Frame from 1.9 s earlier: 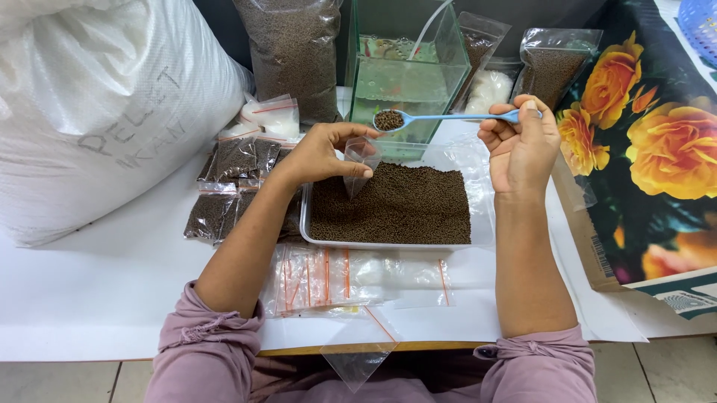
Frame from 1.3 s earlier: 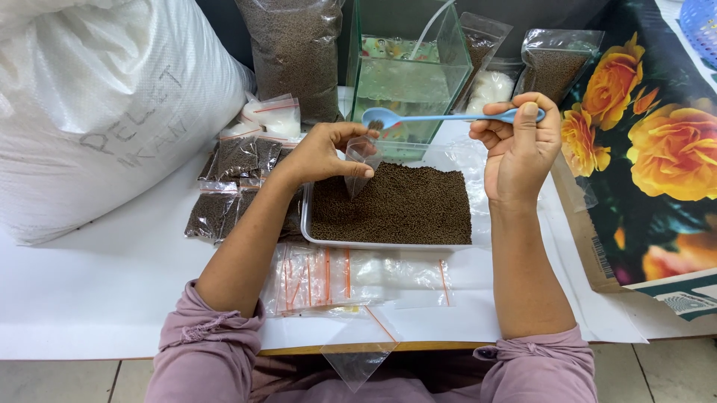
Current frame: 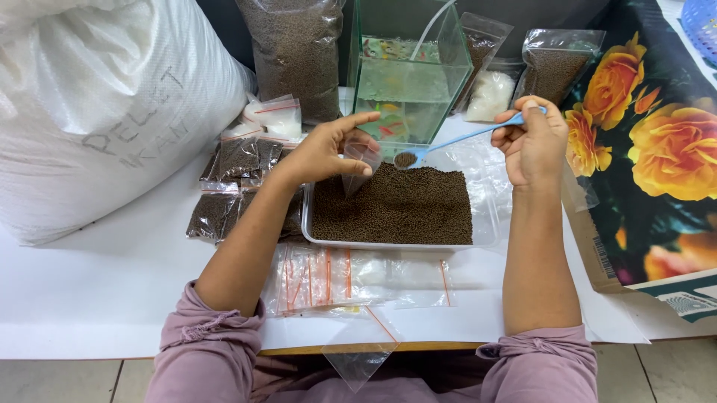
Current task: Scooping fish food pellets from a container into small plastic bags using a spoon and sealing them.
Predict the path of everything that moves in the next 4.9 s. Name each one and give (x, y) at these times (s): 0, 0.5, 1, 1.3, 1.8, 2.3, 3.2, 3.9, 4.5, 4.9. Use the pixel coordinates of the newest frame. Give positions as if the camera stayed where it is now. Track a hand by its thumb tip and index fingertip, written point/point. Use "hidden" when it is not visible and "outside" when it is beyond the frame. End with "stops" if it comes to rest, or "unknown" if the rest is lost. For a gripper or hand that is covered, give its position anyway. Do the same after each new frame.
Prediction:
blue plastic spoon: (466, 137) (449, 127) (439, 162) (448, 173) stops
small clear zip bag of pellets: (358, 166) (360, 168) (352, 170) (362, 168) (374, 178) (402, 147) (406, 144) (391, 169) (388, 173) (390, 179)
left hand: (369, 176)/(379, 112) (373, 181)/(380, 107) (359, 146)/(374, 122) (371, 147)/(384, 133) (372, 147)/(382, 128) (402, 180)/(405, 155) (399, 173)/(407, 132) (386, 164)/(391, 154) (393, 163)/(397, 155) (396, 163)/(401, 159)
right hand: (529, 104)/(522, 103) (522, 105)/(512, 102) (468, 133)/(475, 122) (446, 149)/(455, 135) (386, 178)/(386, 170) (427, 144)/(441, 122) (401, 167)/(404, 146) (412, 166)/(412, 160) (406, 159)/(404, 160) (405, 161)/(407, 165)

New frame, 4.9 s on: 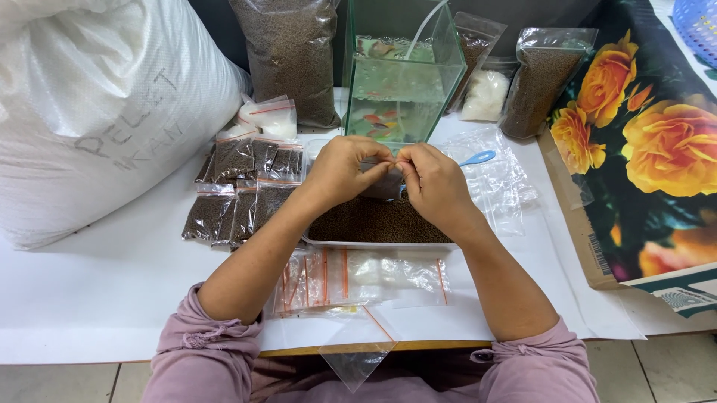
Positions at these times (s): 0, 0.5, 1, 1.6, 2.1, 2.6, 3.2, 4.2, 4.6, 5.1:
left hand: (390, 163)/(395, 159) (377, 157)/(381, 156) (379, 164)/(385, 163) (388, 170)/(391, 166) (384, 165)/(390, 162) (378, 156)/(380, 158) (378, 161)/(377, 162) (392, 164)/(391, 157) (389, 169)/(388, 165) (382, 158)/(383, 155)
right hand: (400, 161)/(402, 165) (414, 153)/(417, 161) (405, 167)/(404, 165) (400, 172)/(398, 170) (403, 166)/(402, 165) (408, 163)/(414, 168) (411, 160)/(421, 167) (401, 159)/(400, 159) (401, 163)/(398, 167) (411, 156)/(408, 160)

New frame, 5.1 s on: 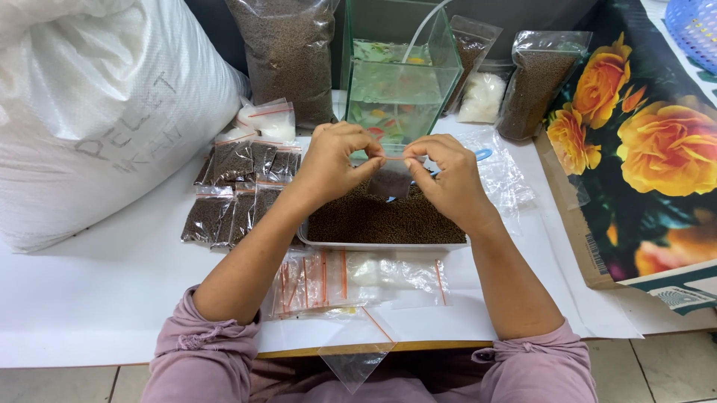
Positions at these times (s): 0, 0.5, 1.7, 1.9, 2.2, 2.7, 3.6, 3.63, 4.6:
small clear zip bag of pellets: (391, 176) (389, 185) (393, 178) (392, 179) (387, 174) (400, 150) (394, 157) (392, 156) (387, 172)
left hand: (381, 159)/(382, 156) (389, 169)/(390, 165) (384, 172)/(387, 166) (382, 163)/(384, 157) (385, 158)/(381, 157) (367, 163)/(369, 164) (382, 171)/(385, 158) (381, 165)/(383, 154) (386, 163)/(387, 160)
right hand: (409, 157)/(406, 161) (400, 166)/(397, 173) (408, 163)/(412, 170) (412, 154)/(411, 161) (411, 154)/(411, 160) (418, 164)/(430, 118) (415, 155)/(411, 127) (418, 155)/(406, 129) (411, 154)/(407, 152)

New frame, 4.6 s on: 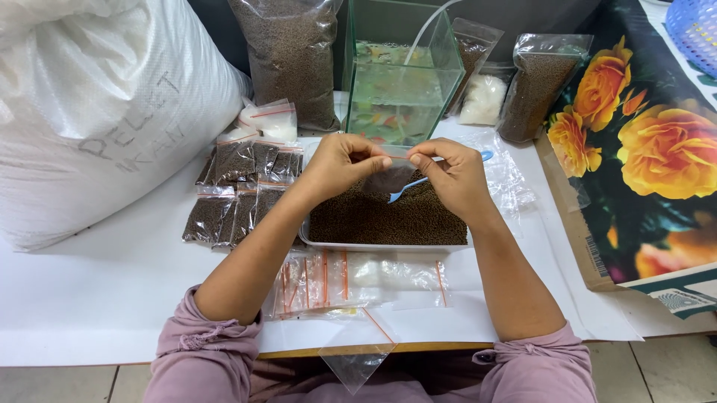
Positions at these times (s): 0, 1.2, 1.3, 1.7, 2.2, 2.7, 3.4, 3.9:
small clear zip bag of pellets: (389, 172) (393, 149) (396, 146) (389, 141) (380, 140) (335, 142) (243, 174) (232, 200)
left hand: (388, 163)/(389, 160) (386, 170)/(384, 156) (387, 166)/(384, 151) (381, 161)/(378, 143) (376, 157)/(375, 137) (332, 162)/(331, 141) (236, 195)/(238, 168) (218, 212)/(210, 169)
right hand: (413, 154)/(408, 152) (408, 160)/(406, 161) (411, 159)/(411, 163) (401, 165)/(408, 139) (392, 172)/(408, 137) (348, 181)/(350, 154) (261, 210)/(250, 185) (287, 200)/(273, 175)

